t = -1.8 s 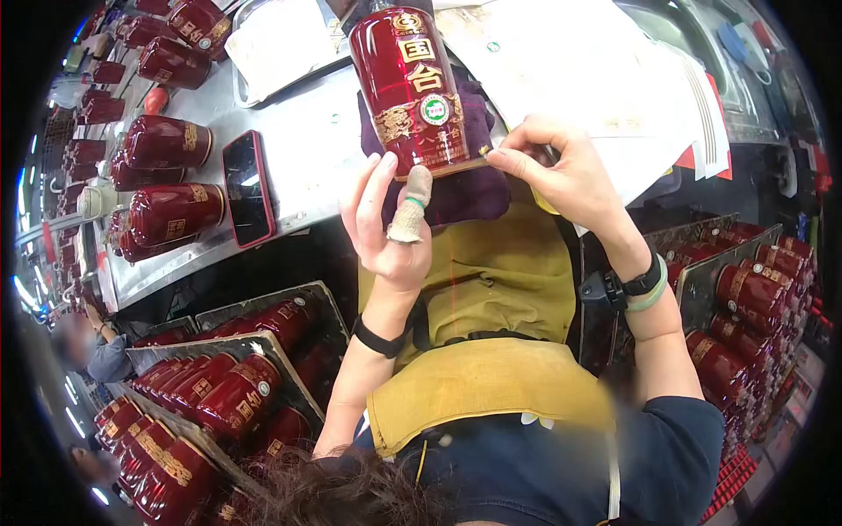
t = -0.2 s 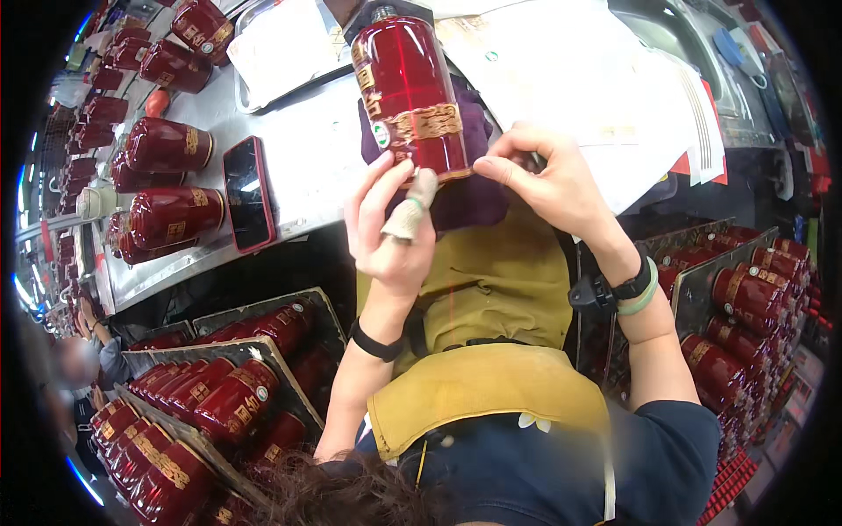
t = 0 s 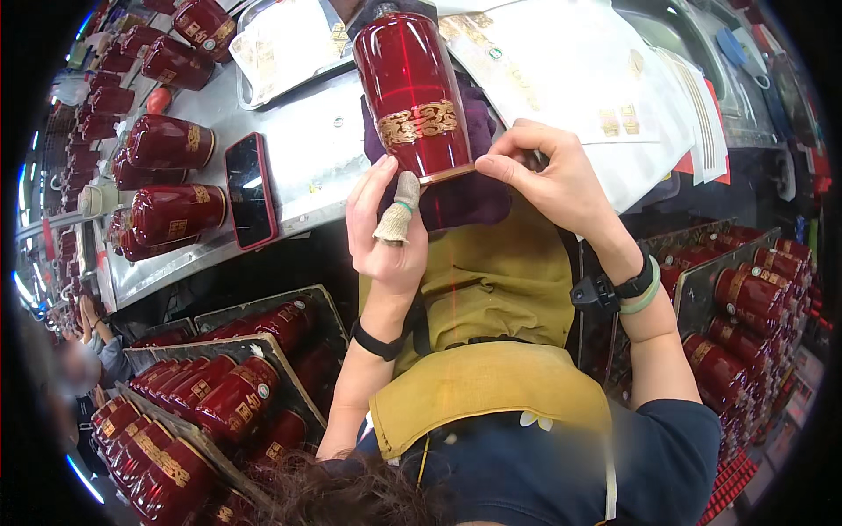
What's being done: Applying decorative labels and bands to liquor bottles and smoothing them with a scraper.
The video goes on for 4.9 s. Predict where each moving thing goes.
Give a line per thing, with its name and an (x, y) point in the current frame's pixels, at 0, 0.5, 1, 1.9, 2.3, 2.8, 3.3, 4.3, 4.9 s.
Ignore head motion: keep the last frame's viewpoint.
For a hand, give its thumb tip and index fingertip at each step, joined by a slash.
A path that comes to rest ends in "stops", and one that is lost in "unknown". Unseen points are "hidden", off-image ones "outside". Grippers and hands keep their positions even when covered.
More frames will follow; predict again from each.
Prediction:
dark green scraper card: (531, 160) (524, 164) (527, 160) (521, 162) (519, 161) (506, 160) (497, 170) (478, 189) (473, 190)
thin gold band: (449, 174) (444, 176) (450, 173) (442, 177) (450, 172) (432, 177) (444, 173) (428, 177) (429, 175)
left hand: (409, 182)/(400, 169) (414, 180)/(403, 165) (421, 179)/(422, 169) (406, 185)/(400, 169) (428, 181)/(428, 167) (406, 183)/(398, 168) (413, 192)/(400, 167) (405, 176)/(385, 138) (415, 173)/(402, 144)
right hand: (483, 164)/(491, 163) (476, 170)/(487, 169) (479, 166)/(488, 167) (472, 168)/(483, 168) (467, 165)/(478, 163) (456, 163)/(467, 161) (495, 129)/(477, 127) (481, 155)/(481, 149) (478, 158)/(477, 152)

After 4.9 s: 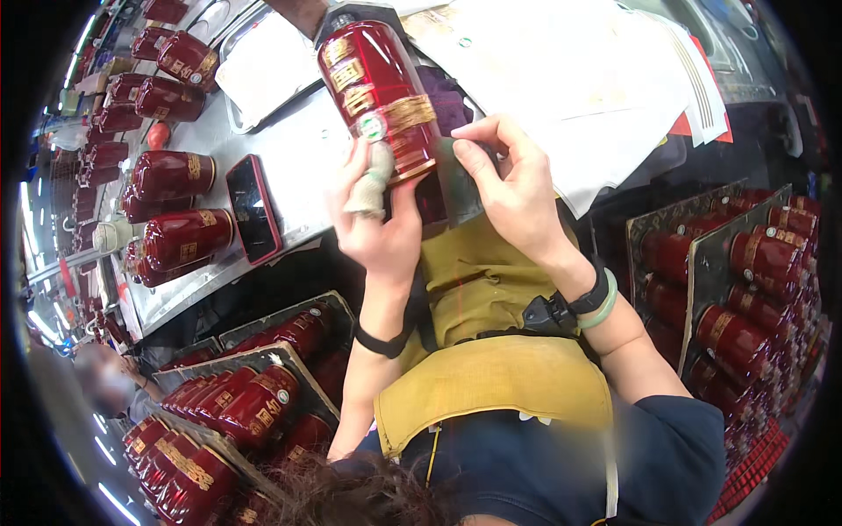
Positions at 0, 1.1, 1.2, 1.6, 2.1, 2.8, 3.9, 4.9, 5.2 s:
red liquor bottle with gold labels: (380, 100) (382, 101) (385, 99) (386, 102) (559, 212) (745, 271) hidden hidden hidden
red liquor bottle with gold labels: hidden hidden hidden outside outside outside (409, 102) (373, 95) (374, 95)
dark green scraper card: (459, 180) (470, 178) (474, 172) (488, 135) (670, 181) hidden (501, 151) hidden hidden
left hand: (402, 171)/(382, 145) (393, 183)/(364, 159) (393, 185)/(359, 161) (353, 61)/(348, 74) (573, 259)/(567, 156) outside (421, 106)/(393, 99) (348, 82)/(341, 68) (360, 82)/(341, 69)
right hand: (459, 148)/(458, 142) (470, 143)/(472, 138) (476, 141)/(477, 136) (490, 112)/(479, 107) (615, 163)/(624, 149) (776, 284)/(774, 288) (460, 195)/(458, 83) (425, 97)/(381, 55) (435, 99)/(389, 65)

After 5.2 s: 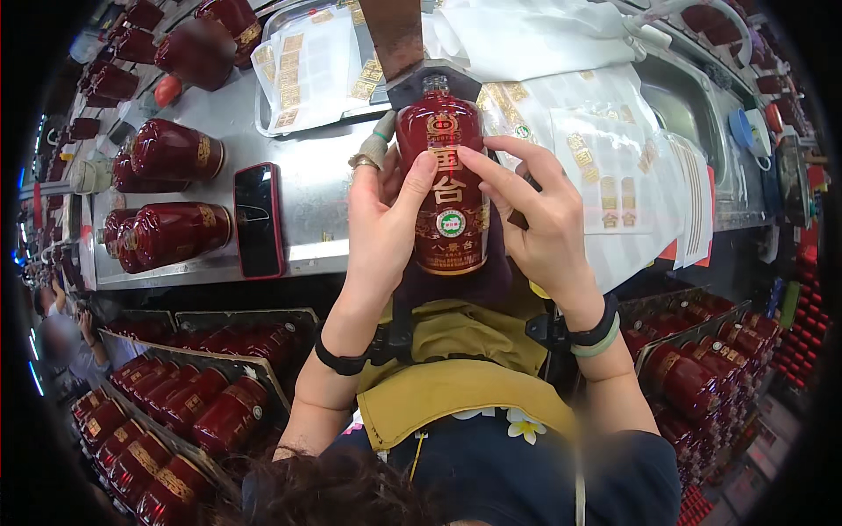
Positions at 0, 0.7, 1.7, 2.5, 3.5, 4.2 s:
dark green scraper card: hidden hidden hidden (535, 160) (518, 127) (528, 140)
left hand: (428, 154)/(402, 117) (419, 147)/(403, 116) (404, 142)/(410, 115) (458, 222)/(446, 174) (461, 225)/(442, 173) (417, 184)/(373, 119)
right hand: (488, 193)/(466, 154) (632, 89)/(628, 73) (519, 169)/(462, 148) (535, 154)/(527, 121) (523, 104)/(512, 87) (482, 139)/(489, 124)

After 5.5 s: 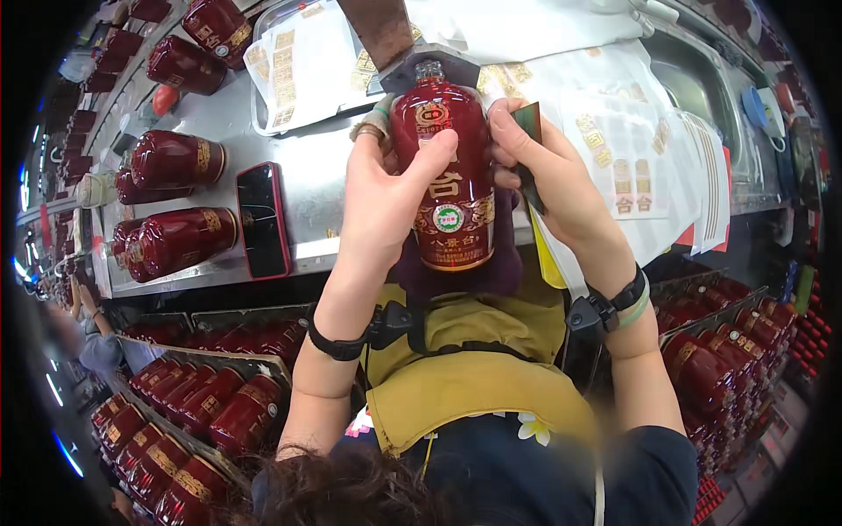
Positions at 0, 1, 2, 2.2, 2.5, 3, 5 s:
red liquor bottle with gold labels: (445, 174) (443, 174) (446, 170) (447, 166) (448, 156) (447, 161) (440, 158)
dark green scraper card: (529, 151) (509, 124) (510, 119) (508, 109) (507, 89) (573, 148) (541, 256)
left hand: (445, 131)/(423, 110) (353, 120)/(410, 105) (466, 276)/(382, 149) (476, 294)/(382, 166) (473, 255)/(385, 163) (481, 268)/(406, 144) (439, 258)/(353, 166)
right hand: (495, 112)/(484, 124) (449, 141)/(476, 119) (446, 135)/(475, 116) (440, 137)/(474, 107) (437, 130)/(469, 85) (528, 140)/(534, 124) (494, 242)/(543, 200)

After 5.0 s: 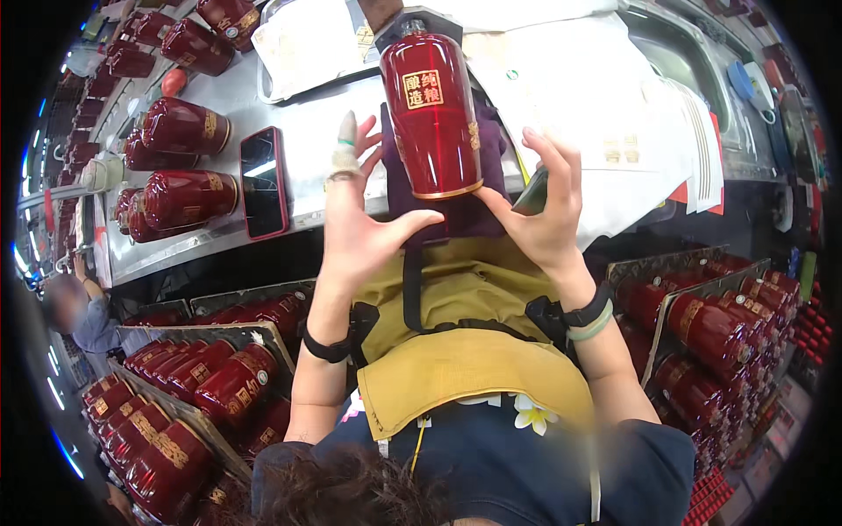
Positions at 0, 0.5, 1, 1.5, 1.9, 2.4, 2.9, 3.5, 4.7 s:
red liquor bottle with gold labels: (432, 114) (438, 114) (439, 107) (447, 108) (446, 136) (192, 58) (187, 70) (196, 75) (196, 75)
red liquor bottle with gold labels: (230, 14) (230, 14) (230, 14) (230, 14) (230, 14) (230, 14) (230, 14) (226, 8) (445, 129)
dark green scraper card: (531, 193) (580, 189) (606, 158) (599, 155) (600, 146) (603, 154) (602, 139) (588, 146) (514, 182)
left hand: (432, 202)/(351, 112) (427, 77)/(420, 88) (468, 76)/(443, 81) (476, 56)/(413, 78) (453, 94)/(452, 99) (220, 29)/(181, 59) (204, 35)/(157, 71) outside/(211, 15) (389, 87)/(425, 95)
right hand: (486, 187)/(527, 133) (527, 177)/(567, 129) (571, 134)/(571, 103) (569, 132)/(559, 113) (568, 122)/(555, 106) (577, 131)/(569, 117) (577, 119)/(570, 109) (567, 129)/(561, 119) (459, 222)/(487, 101)

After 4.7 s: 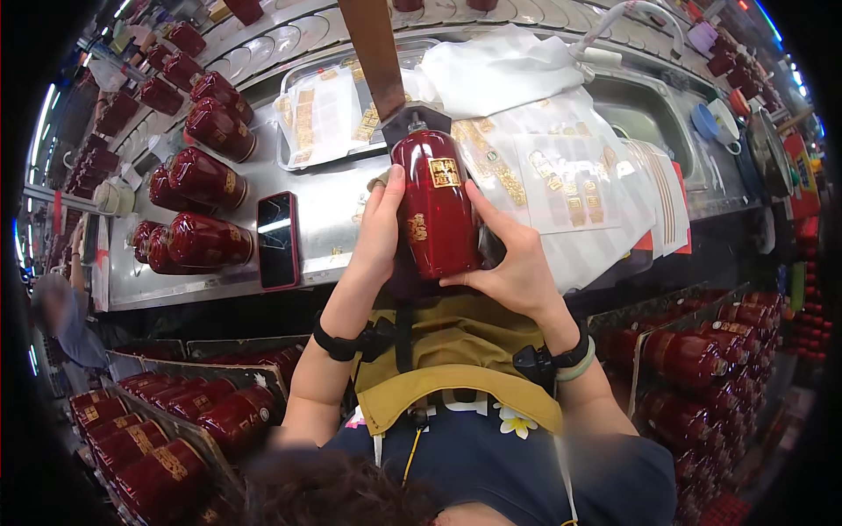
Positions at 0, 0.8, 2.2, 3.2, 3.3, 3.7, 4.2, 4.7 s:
red liquor bottle with gold labels: (435, 204) (418, 198) (425, 192) stops
left hand: (391, 167)/(419, 174) (453, 262)/(406, 171) (444, 264)/(389, 194) (438, 272)/(394, 204) (436, 259)/(395, 203) (431, 254)/(394, 208) stops
right hand: (446, 280)/(468, 181) (625, 96)/(631, 110) (603, 101)/(598, 76) (459, 254)/(454, 223) (458, 254)/(454, 225) (462, 250)/(475, 250) stops

